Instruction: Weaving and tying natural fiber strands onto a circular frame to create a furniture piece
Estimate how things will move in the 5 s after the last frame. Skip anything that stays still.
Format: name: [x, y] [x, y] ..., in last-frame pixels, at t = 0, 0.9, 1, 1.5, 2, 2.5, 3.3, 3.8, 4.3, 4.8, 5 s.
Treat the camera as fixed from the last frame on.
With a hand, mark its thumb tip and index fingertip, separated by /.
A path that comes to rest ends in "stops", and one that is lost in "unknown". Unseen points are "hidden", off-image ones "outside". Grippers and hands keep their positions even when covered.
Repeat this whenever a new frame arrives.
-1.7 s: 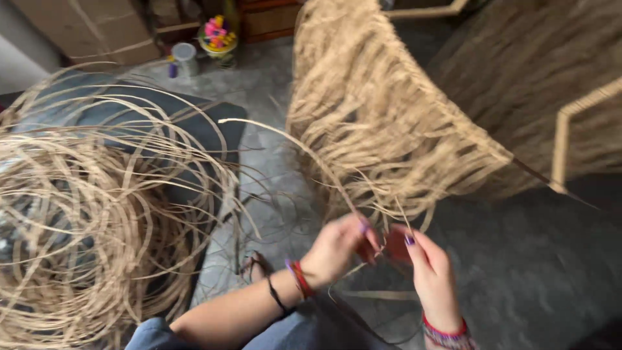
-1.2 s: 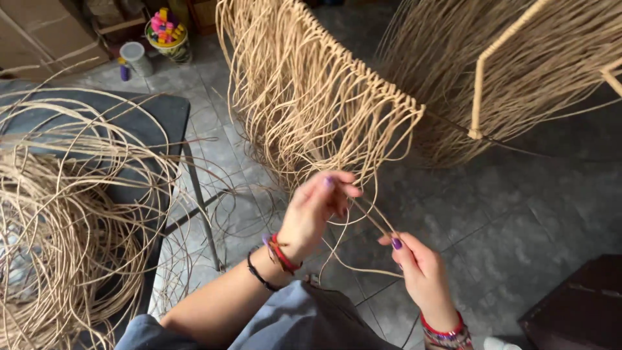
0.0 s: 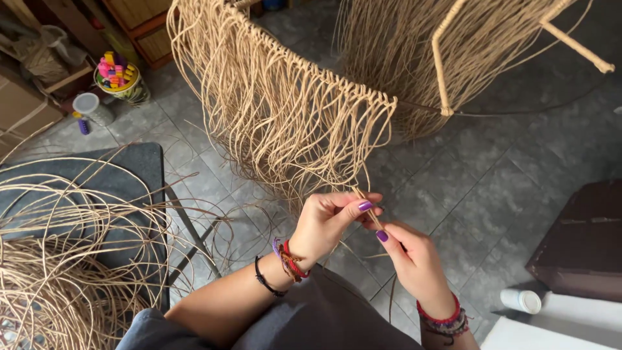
long tan fiber strand: [373, 217] [428, 221] [402, 240] [412, 224] [393, 222] [390, 215] [409, 182] [419, 161] [464, 126] [398, 102] [390, 100]
left hand: [366, 202]/[376, 219] [314, 191]/[312, 188] [367, 261]/[388, 199] [352, 226]/[352, 189] [329, 216]/[339, 190] [321, 213]/[316, 215] [338, 161]/[343, 161] [345, 175]/[351, 177] [431, 203]/[433, 199] [420, 148]/[407, 115] [415, 142]/[404, 104]
right hand: [380, 232]/[365, 224] [478, 252]/[464, 248] [435, 253]/[423, 248] [445, 245]/[440, 240] [431, 240]/[424, 242] [429, 234]/[424, 235] [439, 201]/[445, 208] [461, 167]/[456, 171] [531, 111]/[513, 134] [422, 102]/[418, 101] [421, 104]/[421, 109]

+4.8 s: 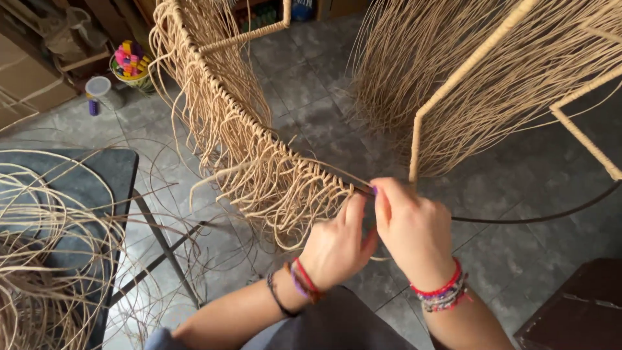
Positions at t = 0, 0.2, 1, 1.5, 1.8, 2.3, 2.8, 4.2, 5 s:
long tan fiber strand: [358, 182] [352, 176] [385, 202] [368, 213] [352, 223] [344, 208] [339, 202] [342, 206] [335, 204]
left hand: [376, 235]/[367, 196] [373, 225]/[365, 184] [383, 222]/[374, 225] [360, 251]/[349, 238] [260, 192]/[251, 200] [216, 168]/[229, 153] [239, 193]/[253, 189] [221, 228]/[235, 231] [279, 216]/[290, 221]
right hand: [380, 191]/[376, 189] [382, 190]/[381, 195] [375, 238]/[384, 243] [377, 232]/[365, 235] [351, 230]/[346, 233] [343, 223]/[341, 226] [343, 227]/[342, 227] [349, 225]/[338, 227] [332, 228]/[320, 223]

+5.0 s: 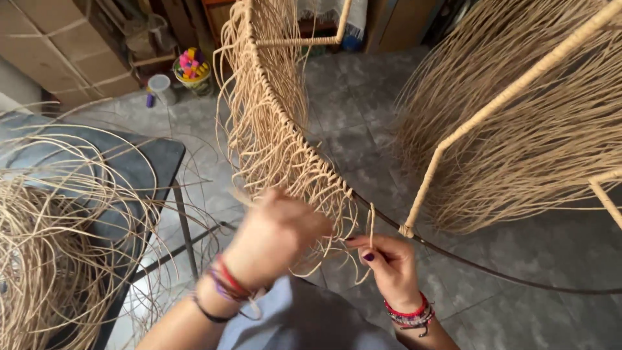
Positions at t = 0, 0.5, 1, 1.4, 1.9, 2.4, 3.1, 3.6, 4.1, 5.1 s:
long tan fiber strand: [372, 226] [360, 247] [368, 206] [363, 199] [346, 209] [316, 195] [344, 182] hidden hidden hidden
long tan fiber strand: hidden hidden hidden hidden hidden hidden hidden hidden [64, 224] [19, 241]
left hand: [317, 226]/[326, 233] [369, 245]/[390, 222] [368, 166]/[372, 169] [373, 151]/[369, 157] [317, 225]/[318, 248] [280, 201]/[289, 216] [311, 244]/[330, 224] [123, 269]/[128, 257] outside outside
right hand: [362, 249]/[350, 242] [375, 247]/[356, 246] [364, 248]/[368, 234] [361, 251]/[357, 239] [343, 260]/[352, 267] [359, 214]/[362, 216] [369, 215]/[372, 193] [159, 271]/[142, 259] [85, 225]/[74, 214] [99, 220]/[92, 222]

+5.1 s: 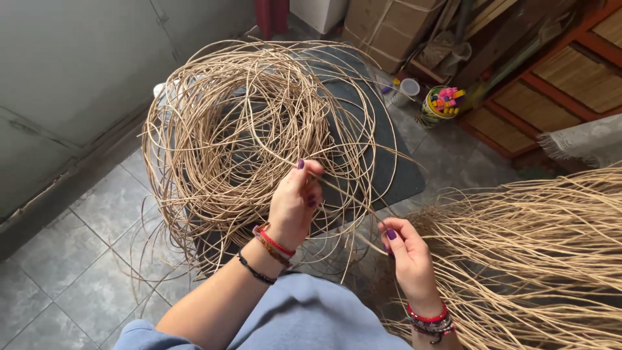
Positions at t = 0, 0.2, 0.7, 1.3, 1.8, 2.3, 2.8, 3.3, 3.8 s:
long tan fiber strand: [345, 194] [338, 189] [336, 222] [342, 166] [350, 159] [383, 139] [370, 161] [377, 151] [357, 153]
left hand: [302, 163]/[319, 173] [267, 156]/[280, 158] [333, 199]/[337, 223] [349, 233]/[352, 230] [323, 141]/[327, 149] [365, 184]/[365, 204] [356, 186]/[378, 168] [348, 151]/[353, 168] [367, 164]/[368, 181]
right hand: [391, 232]/[381, 225] [395, 231]/[386, 226] [380, 197]/[358, 189] [342, 170]/[339, 166] [376, 192]/[374, 192] [410, 159]/[397, 157] [386, 171]/[381, 171] [407, 197]/[398, 198] [371, 181]/[363, 180]

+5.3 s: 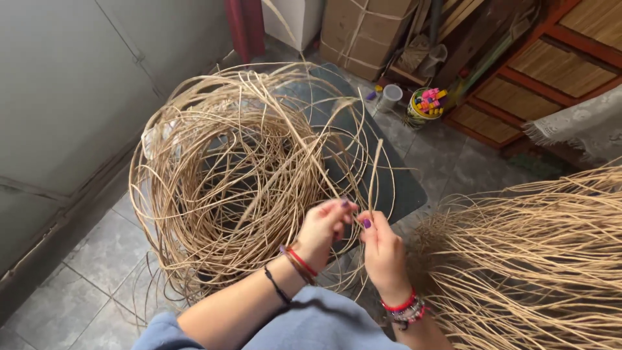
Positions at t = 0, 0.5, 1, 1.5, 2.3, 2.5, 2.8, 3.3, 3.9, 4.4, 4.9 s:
long tan fiber strand: [358, 218] [349, 218] [340, 212] [349, 214] [348, 222] [351, 224] [350, 224] [356, 235] [376, 245] [373, 265] [420, 321]
left hand: [348, 204]/[354, 209] [338, 196]/[345, 206] [318, 188]/[323, 189] [328, 188]/[335, 193] [313, 185]/[315, 188] [336, 200]/[346, 209] [323, 196]/[331, 198] [340, 210]/[347, 223] [319, 201]/[326, 208] [360, 233]/[382, 233] [427, 284]/[436, 300]
right hand: [371, 226]/[361, 222] [364, 230]/[353, 224] [364, 230]/[353, 223] [374, 239]/[361, 236] [385, 254]/[370, 254] [370, 248]/[355, 237] [386, 254]/[370, 250] [379, 255]/[361, 248] [386, 280]/[371, 282] [379, 298]/[362, 295] outside/[418, 343]

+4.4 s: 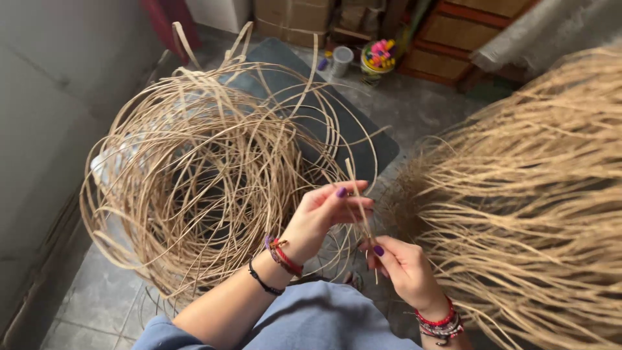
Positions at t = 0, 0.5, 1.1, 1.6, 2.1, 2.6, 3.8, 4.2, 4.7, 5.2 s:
long tan fiber strand: [364, 219] [420, 256] outside outside outside outside outside outside outside outside
left hand: [344, 191]/[365, 186] [417, 220]/[429, 233] outside outside outside outside outside outside outside outside
right hand: [378, 248]/[362, 250] [431, 290]/[423, 277] outside outside outside outside outside outside outside outside

